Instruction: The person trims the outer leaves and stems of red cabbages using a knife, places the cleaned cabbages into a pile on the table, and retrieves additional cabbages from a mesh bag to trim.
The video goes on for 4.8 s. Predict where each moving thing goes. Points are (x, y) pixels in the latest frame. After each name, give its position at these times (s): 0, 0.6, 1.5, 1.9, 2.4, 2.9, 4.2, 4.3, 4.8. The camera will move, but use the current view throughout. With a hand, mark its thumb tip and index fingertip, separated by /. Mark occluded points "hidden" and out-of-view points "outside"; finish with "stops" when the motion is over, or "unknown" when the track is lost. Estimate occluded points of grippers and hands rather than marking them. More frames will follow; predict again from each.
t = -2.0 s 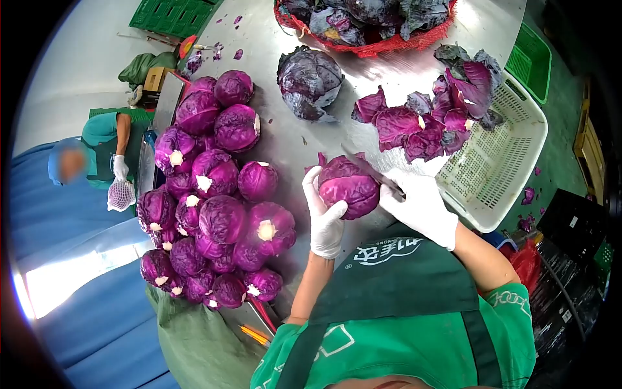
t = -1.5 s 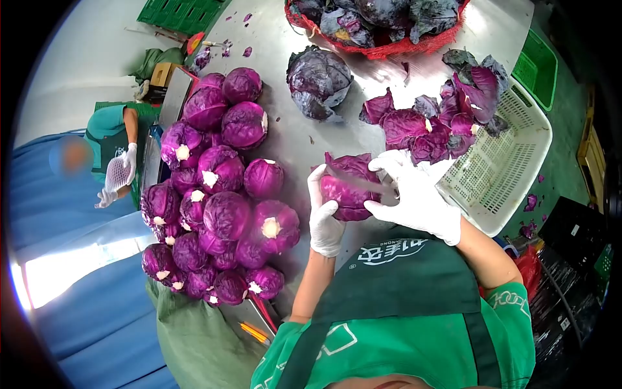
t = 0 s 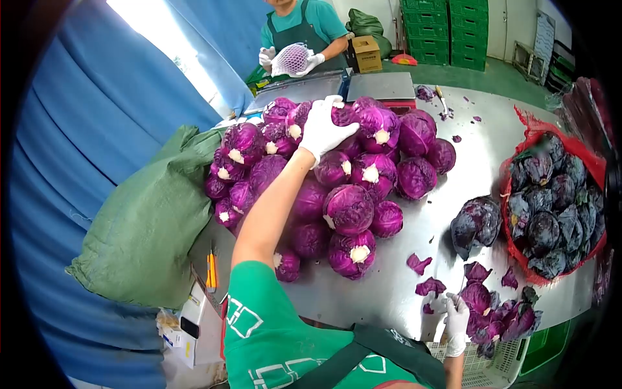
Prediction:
small purple cabbage: (339, 119) (343, 127) (341, 133) stops
large red cabbage: (476, 225) (476, 225) (474, 231) (440, 250) (459, 303) (461, 302) (457, 300) (458, 298) (458, 292)
knife: (437, 300) (464, 288) (470, 253) (472, 239) (489, 321) (505, 305) (458, 328) (459, 326) (469, 311)
heap of loose cabbage leaves: (498, 313) (498, 313) (493, 360) (479, 356) stops
left hand: (354, 127)/(337, 99) (357, 141)/(354, 108) (477, 239)/(481, 208) (446, 258)/(440, 225) (472, 303)/(489, 288) (471, 301)/(479, 279) (459, 313)/(478, 278) (460, 311)/(476, 276) (471, 292)/(474, 269)
right hand: (448, 300)/(446, 294) (449, 296)/(449, 292) (498, 317)/(502, 308) (467, 242)/(460, 246) (477, 319)/(482, 314) (499, 308)/(500, 307) (453, 335)/(456, 334) (456, 330)/(459, 330) (463, 321)/(468, 317)

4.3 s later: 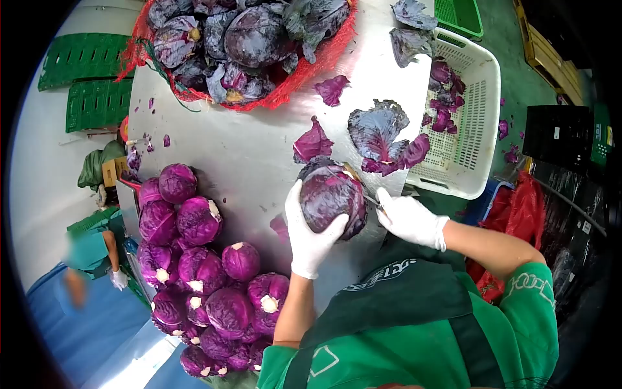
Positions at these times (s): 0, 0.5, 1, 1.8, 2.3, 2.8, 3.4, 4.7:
large red cabbage: (331, 199) (324, 198) (326, 218) (338, 194) (349, 205) (340, 202) stops
knife: (373, 202) (357, 179) (361, 202) (366, 187) (370, 174) (336, 185) (378, 180) (354, 157)
left hand: (344, 218)/(299, 183) (320, 199)/(292, 178) (333, 247)/(289, 205) (329, 199)/(301, 170) (352, 212)/(315, 185) (349, 206)/(320, 170) (344, 205)/(304, 181) (337, 211)/(298, 196)
right hand: (377, 211)/(381, 199) (368, 193)/(367, 176) (367, 215)/(353, 180) (411, 119)/(406, 111) (391, 197)/(385, 169) (362, 187)/(341, 168) (387, 201)/(384, 168) (362, 170)/(354, 151)

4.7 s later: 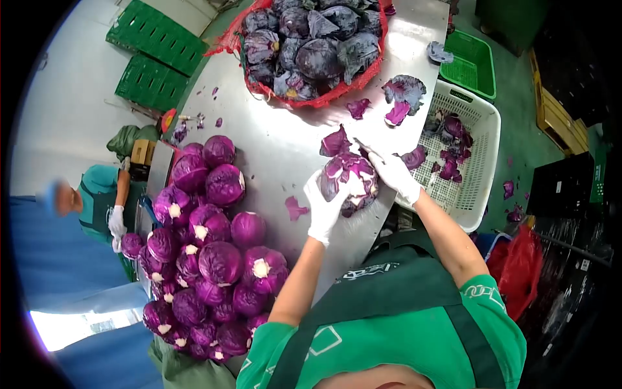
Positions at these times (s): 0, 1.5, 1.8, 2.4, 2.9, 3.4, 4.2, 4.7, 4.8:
large red cabbage: (349, 182) (347, 186) (342, 188) (347, 186) (355, 192) (350, 195) stops
knife: (365, 148) hidden hidden hidden hidden (379, 149) (362, 171) (349, 187) (349, 187)
left hand: (345, 187)/(318, 170) (338, 184)/(323, 172) (335, 187)/(322, 167) (350, 184)/(327, 170) (356, 193)/(332, 173) (349, 198)/(329, 178) (353, 201)/(327, 180) (362, 206)/(321, 179) (362, 206)/(322, 179)
right hand: (369, 157)/(366, 146) (357, 170)/(363, 156) (382, 133)/(387, 119) (363, 174)/(358, 161) (377, 146)/(380, 136) (389, 163)/(380, 153) (358, 176)/(360, 167) (367, 200)/(366, 174) (365, 198)/(364, 170)

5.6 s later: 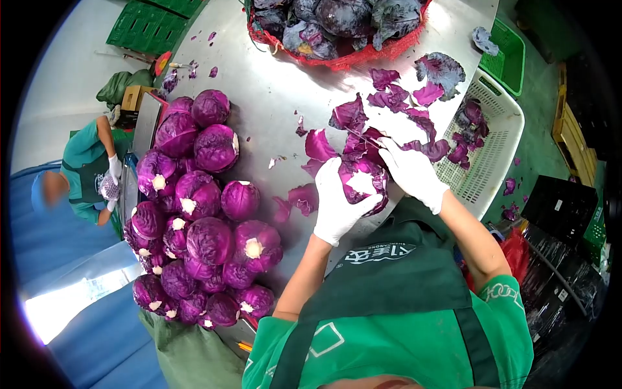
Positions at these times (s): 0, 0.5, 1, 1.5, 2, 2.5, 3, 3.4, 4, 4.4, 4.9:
large red cabbage: (362, 186) (354, 182) (369, 163) (367, 169) (361, 170) (369, 168) (366, 170) (364, 169) (361, 167) (362, 171) (350, 176)
knife: (369, 141) (380, 140) (395, 155) (407, 153) (377, 141) (346, 130) (340, 144) (320, 133) (377, 134) (370, 134) (350, 136)
left hand: (373, 200)/(336, 161) (366, 192)/(321, 167) (386, 180)/(342, 151) (383, 186)/(335, 159) (370, 193)/(330, 154) (384, 186)/(340, 143) (378, 190)/(335, 140) (379, 190)/(334, 144) (369, 190)/(351, 141) (370, 195)/(351, 143) (361, 201)/(332, 151)
right hand: (383, 155)/(381, 140) (385, 161)/(390, 140) (396, 178)/(394, 157) (395, 161)/(408, 135) (411, 132)/(427, 117) (361, 143)/(363, 130) (362, 163)/(354, 139) (354, 136)/(349, 125) (374, 158)/(381, 151) (385, 150)/(391, 148) (358, 162)/(369, 143)

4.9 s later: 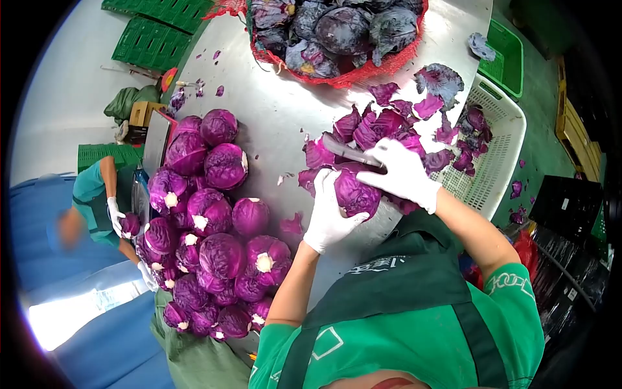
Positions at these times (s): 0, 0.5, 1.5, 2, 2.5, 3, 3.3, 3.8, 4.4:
large red cabbage: (355, 192) (354, 192) (362, 188) (358, 194) (346, 212) (346, 216) (345, 217) (343, 212) (328, 210)
knife: (354, 154) (343, 153) (336, 133) (353, 145) (343, 142) (334, 139) (337, 154) (343, 184) (347, 166)
left hand: (366, 215)/(337, 169) (366, 216)/(331, 161) (369, 210)/(351, 166) (372, 214)/(346, 173) (363, 233)/(330, 203) (366, 237)/(339, 213) (367, 234)/(327, 209) (358, 230)/(315, 197) (343, 229)/(301, 194)
right hand: (362, 178)/(372, 160) (348, 177)/(354, 158) (355, 139)/(364, 136) (356, 165)/(355, 169) (339, 173)/(344, 163) (347, 151)/(351, 141) (352, 188)/(353, 182) (357, 195)/(359, 188) (356, 176)/(363, 174)

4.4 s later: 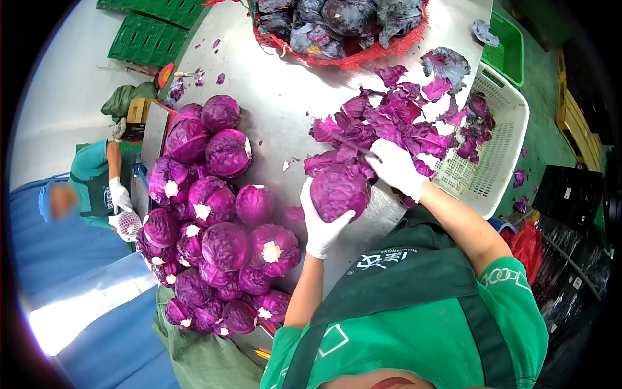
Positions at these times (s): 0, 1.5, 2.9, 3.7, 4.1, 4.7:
large red cabbage: (339, 193) (376, 163) (394, 170) (362, 193) (341, 201) (324, 188)
knife: (357, 148) (391, 145) hidden (394, 118) (476, 78) hidden
heap of loose purple cabbage leaves: (389, 122) (389, 122) (389, 122) (400, 114) (471, 72) (472, 161)
left hand: (355, 212)/(310, 177) (349, 150)/(369, 149) (390, 172)/(371, 153) (372, 209)/(336, 175) (305, 210)/(319, 183) (288, 199)/(320, 171)
right hand: (367, 157)/(374, 156) (401, 169)/(396, 135) (426, 134)/(425, 133) (387, 141)/(388, 140) (478, 97)/(484, 85) (351, 172)/(346, 159)

